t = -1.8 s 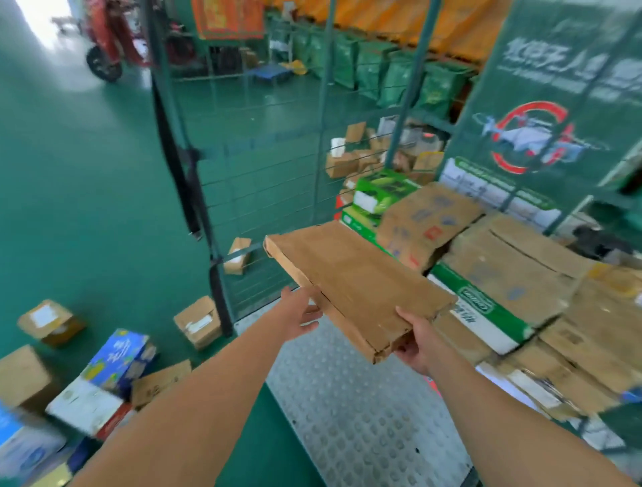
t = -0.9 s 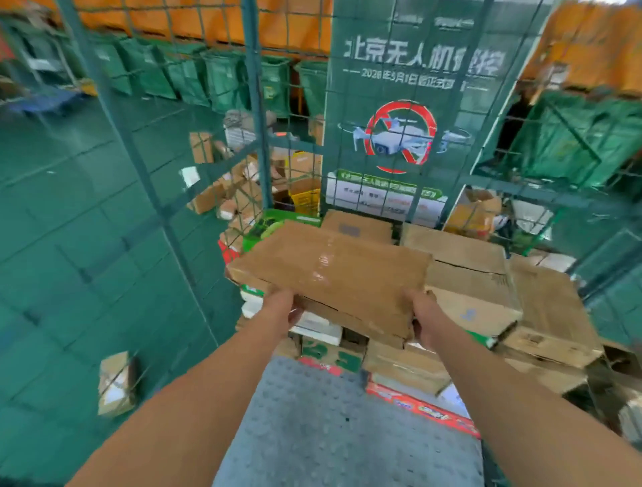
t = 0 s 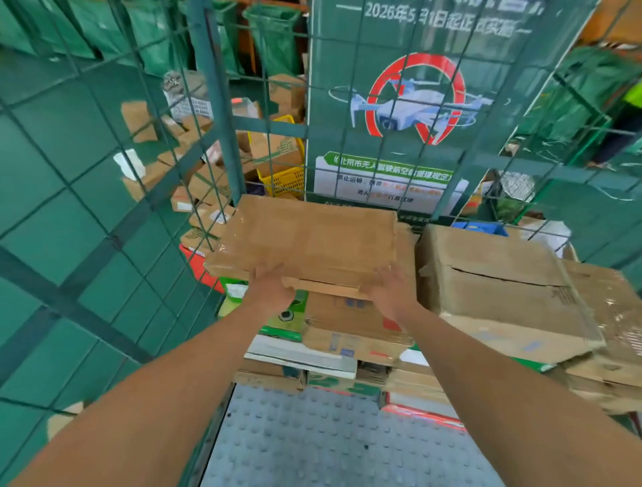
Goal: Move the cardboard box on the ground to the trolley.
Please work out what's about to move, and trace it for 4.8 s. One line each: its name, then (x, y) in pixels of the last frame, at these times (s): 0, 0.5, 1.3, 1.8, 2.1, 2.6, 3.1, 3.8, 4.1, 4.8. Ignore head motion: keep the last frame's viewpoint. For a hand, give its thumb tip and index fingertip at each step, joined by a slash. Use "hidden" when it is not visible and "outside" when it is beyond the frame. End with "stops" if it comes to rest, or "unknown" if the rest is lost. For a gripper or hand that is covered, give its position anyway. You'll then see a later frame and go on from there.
flat brown cardboard box: (309, 244) (307, 238) (275, 206) stops
left hand: (292, 287)/(282, 263) (300, 306)/(283, 276) outside unknown
right hand: (363, 289)/(369, 282) (353, 316)/(352, 282) outside unknown

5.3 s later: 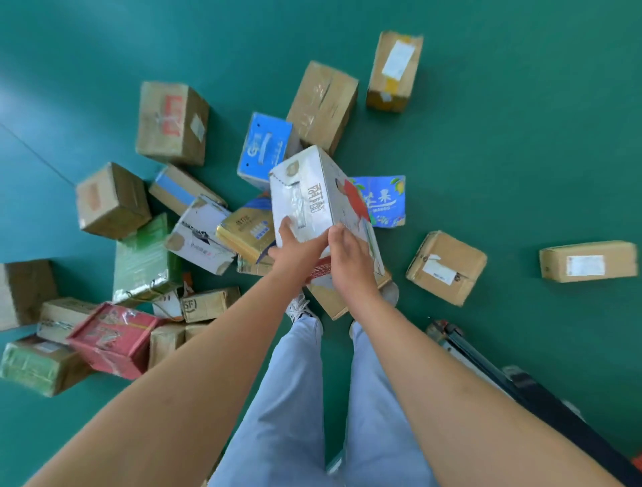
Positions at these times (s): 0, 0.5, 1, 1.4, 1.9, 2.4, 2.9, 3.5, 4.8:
white and red milk carton box: (323, 209) (431, 210) (471, 439) outside outside outside outside (532, 465) (528, 458)
left hand: (341, 225)/(291, 214) (453, 269)/(361, 186) outside/(416, 458) outside outside outside outside (556, 476)/(562, 453) outside
right hand: (336, 224)/(328, 225) (513, 298)/(415, 254) outside outside outside outside outside outside outside

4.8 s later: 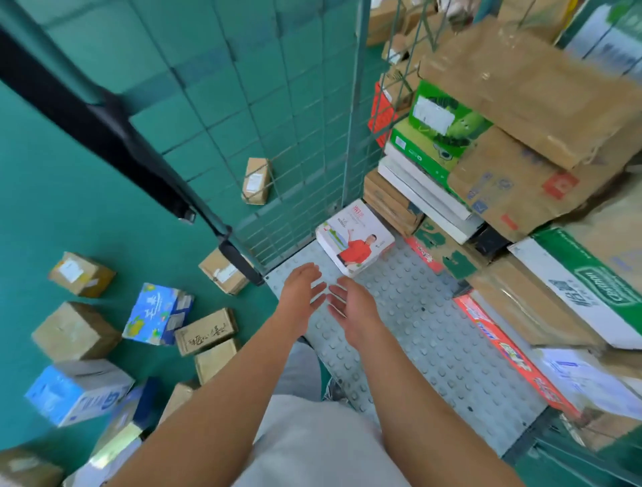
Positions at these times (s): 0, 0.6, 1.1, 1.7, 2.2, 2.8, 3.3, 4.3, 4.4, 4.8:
blue mango box: (157, 314) (157, 314) (157, 314) (157, 314) (157, 314) (157, 314) (155, 311) (131, 338) (136, 342) (174, 344)
left hand: (319, 269)/(319, 267) (208, 307)/(211, 303) (62, 352)/(70, 351) outside outside (108, 342)/(113, 342) (135, 334)/(144, 345) (93, 359)/(96, 378) (92, 360)/(97, 380) (120, 352)/(119, 365)
right hand: (339, 280)/(333, 283) (247, 298)/(245, 304) (120, 334)/(120, 339) (16, 368)/(17, 372) (37, 333)/(35, 340) (139, 301)/(141, 303) (161, 300)/(170, 292) (139, 323)/(147, 313) (142, 326)/(156, 318) (186, 327)/(208, 332)

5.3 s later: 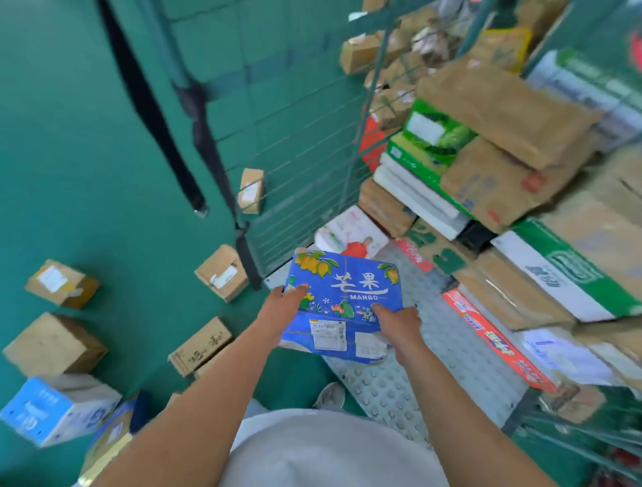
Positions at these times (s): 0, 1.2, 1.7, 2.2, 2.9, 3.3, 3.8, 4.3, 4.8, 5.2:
blue mango box: (343, 301) (415, 312) (388, 296) (390, 278) (389, 276) (386, 268) (386, 268) (386, 268) (386, 268) hidden
left hand: (307, 282)/(288, 288) (398, 288)/(390, 301) (382, 291)/(374, 298) (377, 265)/(366, 272) (375, 280)/(371, 284) (374, 277)/(372, 280) (333, 293)/(331, 298) (204, 320)/(211, 324) outside/(16, 380) outside
right hand: (370, 303)/(395, 314) (468, 297)/(479, 303) (424, 278)/(428, 274) (392, 278)/(415, 268) (387, 282)/(408, 267) (392, 284)/(398, 283) (358, 297)/(351, 299) (246, 308)/(241, 314) (58, 353)/(58, 359) outside

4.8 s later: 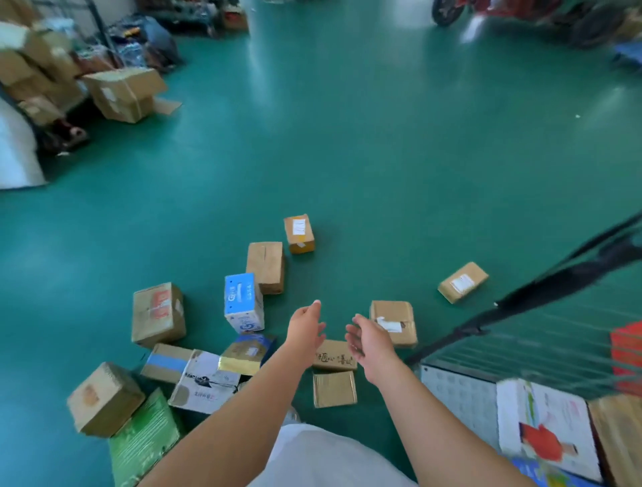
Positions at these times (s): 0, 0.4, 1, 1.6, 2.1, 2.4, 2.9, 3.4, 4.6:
blue and white milk carton box: (244, 301) (244, 301) (244, 301) (244, 301) (244, 301) (249, 302) (238, 307) (173, 352) outside
left hand: (317, 302)/(319, 309) (243, 288)/(244, 292) (181, 296)/(191, 299) (199, 283)/(203, 282) (223, 306)/(229, 316) (223, 303)/(232, 309) (215, 318)/(227, 327) (149, 376)/(186, 376) outside
right hand: (355, 321)/(349, 323) (277, 286)/(275, 291) (215, 273)/(214, 277) (225, 251)/(225, 254) (230, 276)/(234, 276) (224, 283)/(239, 282) (217, 279)/(234, 279) (138, 305)/(166, 312) outside

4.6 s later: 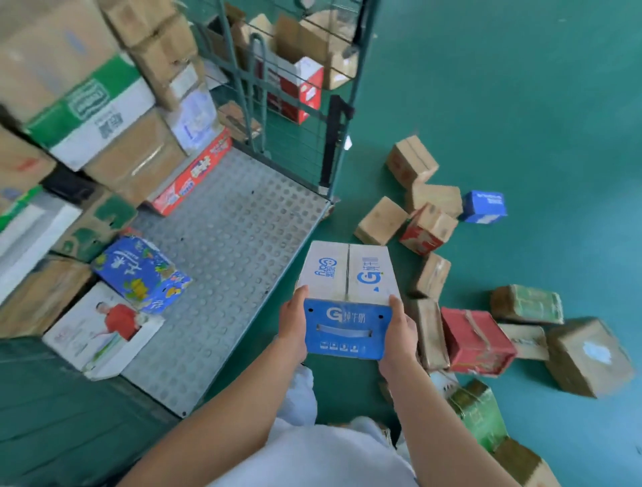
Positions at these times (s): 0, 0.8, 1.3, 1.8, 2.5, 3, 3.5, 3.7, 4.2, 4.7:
blue and white milk carton box: (348, 298) (236, 227) (225, 221) (194, 231) (173, 228) (175, 232) (175, 232) (175, 232) (175, 232) hidden
left hand: (308, 287)/(320, 303) (195, 239)/(210, 257) (201, 234)/(209, 237) (179, 251)/(183, 250) (181, 257)/(183, 256) (180, 221)/(184, 218) (235, 166)/(241, 163) (293, 163)/(299, 163) (422, 195)/(425, 199) (464, 171)/(464, 177)
right hand: (391, 296)/(382, 317) (259, 178)/(268, 198) (243, 187)/(253, 204) (211, 209)/(221, 221) (209, 233)/(213, 224) (200, 199)/(203, 206) (268, 156)/(266, 171) (332, 156)/(323, 170) (473, 215)/(455, 221) (514, 199)/(496, 202)

